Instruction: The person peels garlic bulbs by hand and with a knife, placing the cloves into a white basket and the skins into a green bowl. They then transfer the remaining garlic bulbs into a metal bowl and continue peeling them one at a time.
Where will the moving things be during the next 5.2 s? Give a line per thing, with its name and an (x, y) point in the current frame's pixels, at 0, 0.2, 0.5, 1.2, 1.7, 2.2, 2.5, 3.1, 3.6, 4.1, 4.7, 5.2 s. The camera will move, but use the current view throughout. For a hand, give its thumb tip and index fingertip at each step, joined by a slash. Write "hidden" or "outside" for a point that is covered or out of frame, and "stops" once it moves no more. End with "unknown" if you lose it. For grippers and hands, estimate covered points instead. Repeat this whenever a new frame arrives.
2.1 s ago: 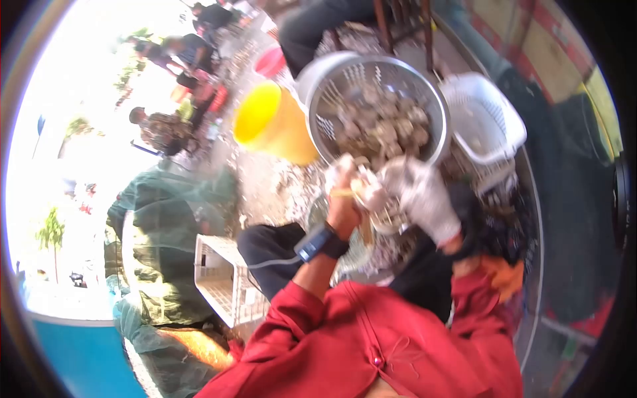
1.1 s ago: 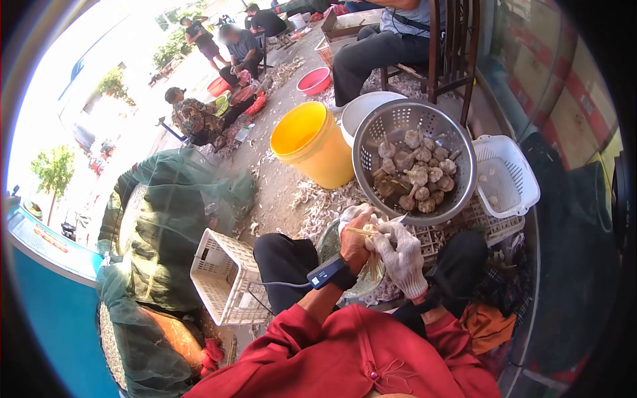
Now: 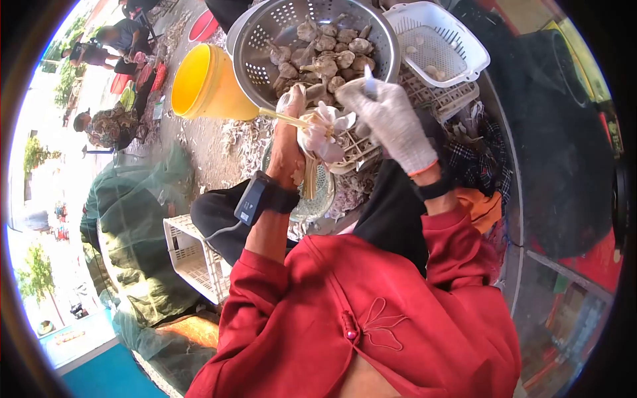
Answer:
garlic bulb with long thin stalk: (320, 131) (307, 143) (298, 153) (307, 161) (317, 155) (326, 135) (319, 150) (313, 164) (318, 158) (331, 145) (326, 126) (319, 120)
small knife: (369, 84) hidden hidden hidden hidden (411, 80) hidden hidden hidden hidden (435, 93) (351, 126)
left hand: (295, 90)/(318, 107) (280, 95)/(307, 104) (271, 108)/(297, 111) (286, 132)/(308, 141) (300, 129)/(307, 125) (298, 109)/(322, 115) (301, 125)/(316, 133) (297, 127)/(305, 131) (297, 128)/(304, 128) (315, 124)/(317, 118) (295, 107)/(316, 103) (305, 126)/(315, 132)
right hand: (344, 92)/(345, 98) (312, 127)/(309, 124) (315, 139)/(315, 128) (317, 148)/(315, 136) (334, 129)/(323, 139) (389, 60)/(384, 70) (319, 128)/(326, 122) (313, 159)/(313, 150) (321, 141)/(320, 139) (343, 125)/(337, 142) (444, 38)/(424, 47) (327, 129)/(321, 125)

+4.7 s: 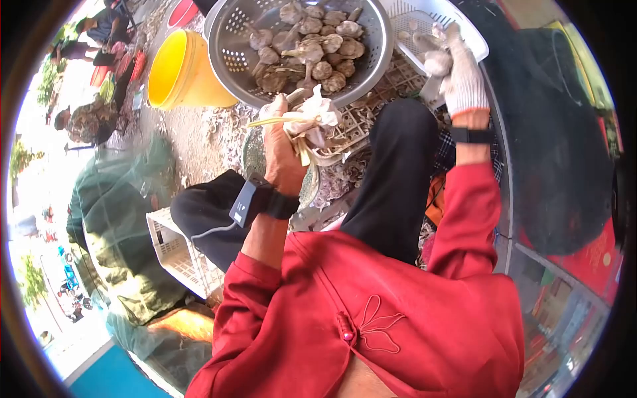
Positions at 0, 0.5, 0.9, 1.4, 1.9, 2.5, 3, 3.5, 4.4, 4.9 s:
garlic bulb with long thin stalk: (311, 118) (303, 113) (290, 132) (278, 137) (279, 130) (281, 147) (276, 157) (277, 157) (262, 165) (263, 170)
small knife: (434, 86) (339, 121) (370, 110) (405, 100) hidden hidden hidden hidden hidden hidden
left hand: (276, 98)/(299, 92) (286, 121)/(298, 126) (267, 124)/(289, 127) (251, 128)/(278, 128) (257, 128)/(278, 128) (269, 127)/(288, 141) (268, 135)/(281, 142) (268, 148)/(273, 143) (256, 155)/(275, 158) (238, 155)/(260, 149)
right hand: (448, 27)/(424, 35) (311, 125)/(304, 119) (300, 140)/(300, 128) (418, 41)/(402, 50) (282, 142)/(285, 124) (276, 167)/(286, 141) (288, 175)/(286, 162) (292, 147)/(282, 155) (260, 162)/(268, 165) (260, 178)/(257, 163)

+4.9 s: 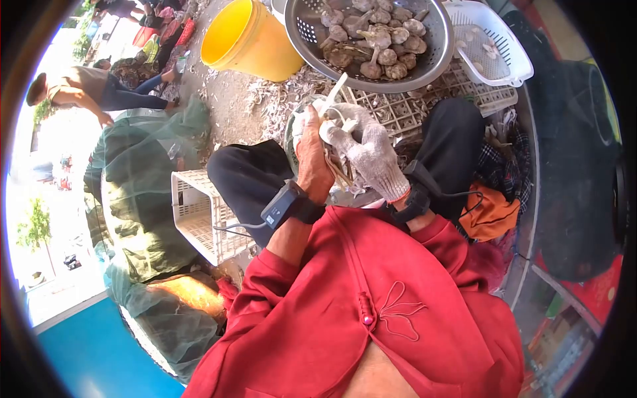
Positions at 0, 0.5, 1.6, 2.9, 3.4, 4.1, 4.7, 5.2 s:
garlic bulb with long thin stalk: (331, 125) (335, 115) (319, 74) hidden hidden hidden hidden hidden
garlic bulb with brownish skin: hidden hidden hidden (373, 62) (332, 83) (341, 118) (332, 128) (318, 134)
small knife: hidden hidden hidden (466, 87) (443, 90) (373, 138) (346, 117) (361, 94)
left hand: (308, 107)/(328, 108) (300, 99)/(321, 97) (320, 57)/(319, 60) (376, 65)/(375, 61) (341, 85)/(340, 80) (314, 92)/(354, 101) (313, 101)/(330, 109) (294, 107)/(334, 115)
right hand: (330, 129)/(329, 116) (371, 112)/(366, 98) (518, 78)/(512, 78) (444, 83)/(441, 83) (426, 88)/(430, 90) (376, 113)/(380, 106) (347, 131)/(350, 129) (342, 143)/(341, 136)

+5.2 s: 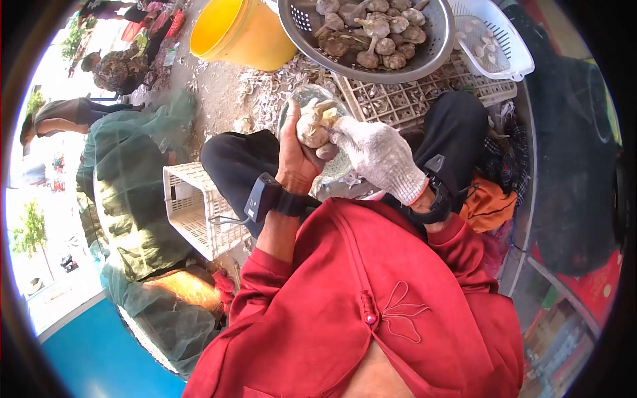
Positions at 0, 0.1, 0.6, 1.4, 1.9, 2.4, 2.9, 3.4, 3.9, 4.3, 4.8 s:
garlic bulb with brownish skin: (315, 127) (313, 127) (334, 169) (311, 139) (317, 144) (319, 141) (305, 139) (312, 138) (334, 141) (332, 150) (329, 142)
small knife: (362, 86) (366, 80) (391, 49) hidden hidden hidden hidden hidden (386, 110) stops
left hand: (289, 99)/(332, 107) (288, 97)/(327, 106) (317, 135)/(339, 147) (292, 117)/(327, 122) (297, 118)/(321, 126) (297, 120)/(322, 126) (282, 119)/(309, 113) (285, 104)/(317, 115) (308, 107)/(332, 112) (302, 95)/(348, 117) (313, 101)/(344, 114)
right hand: (341, 137)/(339, 129) (338, 141)/(338, 135) (377, 81)/(378, 81) (340, 131)/(342, 128) (334, 147)/(341, 145) (322, 136)/(328, 121) (323, 127)/(326, 125) (330, 133)/(328, 113) (361, 115)/(355, 120) (356, 135)/(355, 110) (338, 145)/(334, 133)

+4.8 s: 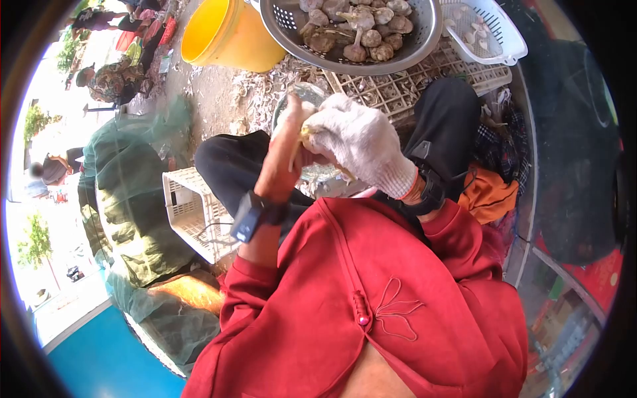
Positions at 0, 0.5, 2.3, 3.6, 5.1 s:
garlic bulb with brownish skin: (312, 137) (313, 136) (334, 139) (331, 130) (364, 106)
small knife: (370, 99) (370, 99) hidden hidden (433, 80)
left hand: (293, 97)/(328, 108) (265, 102)/(313, 108) (320, 114)/(326, 106) (309, 101)/(324, 114) (343, 64)/(375, 75)
right hand: (320, 140)/(314, 127) (353, 106)/(350, 114) (348, 131)/(346, 121) (346, 115)/(351, 114) (411, 73)/(404, 78)

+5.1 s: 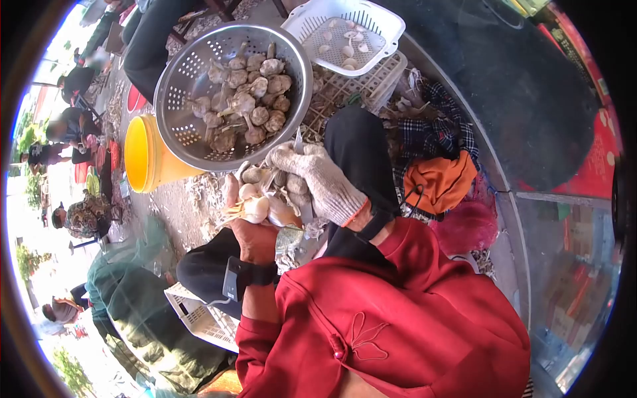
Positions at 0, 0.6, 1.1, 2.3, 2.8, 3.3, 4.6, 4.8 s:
garlic bulb with brownish skin: (257, 204) (258, 150) (253, 174) (230, 196) (223, 182) (248, 163) (234, 205) (225, 216)
small knife: (300, 145) (268, 124) (289, 136) hidden (309, 149) (345, 108) hidden hidden
left hand: (225, 180)/(252, 174) (228, 132)/(253, 126) (213, 153)/(237, 147) (203, 166)/(217, 169) (196, 161)/(220, 155) (214, 139)/(240, 141) (203, 181)/(237, 191) (202, 192)/(234, 219)
right hand: (277, 154)/(274, 163) (265, 134)/(279, 139) (270, 144)/(264, 152) (228, 176)/(225, 173) (300, 91)/(295, 98) (310, 73)/(307, 80) (232, 198)/(237, 194) (225, 209)/(222, 195)

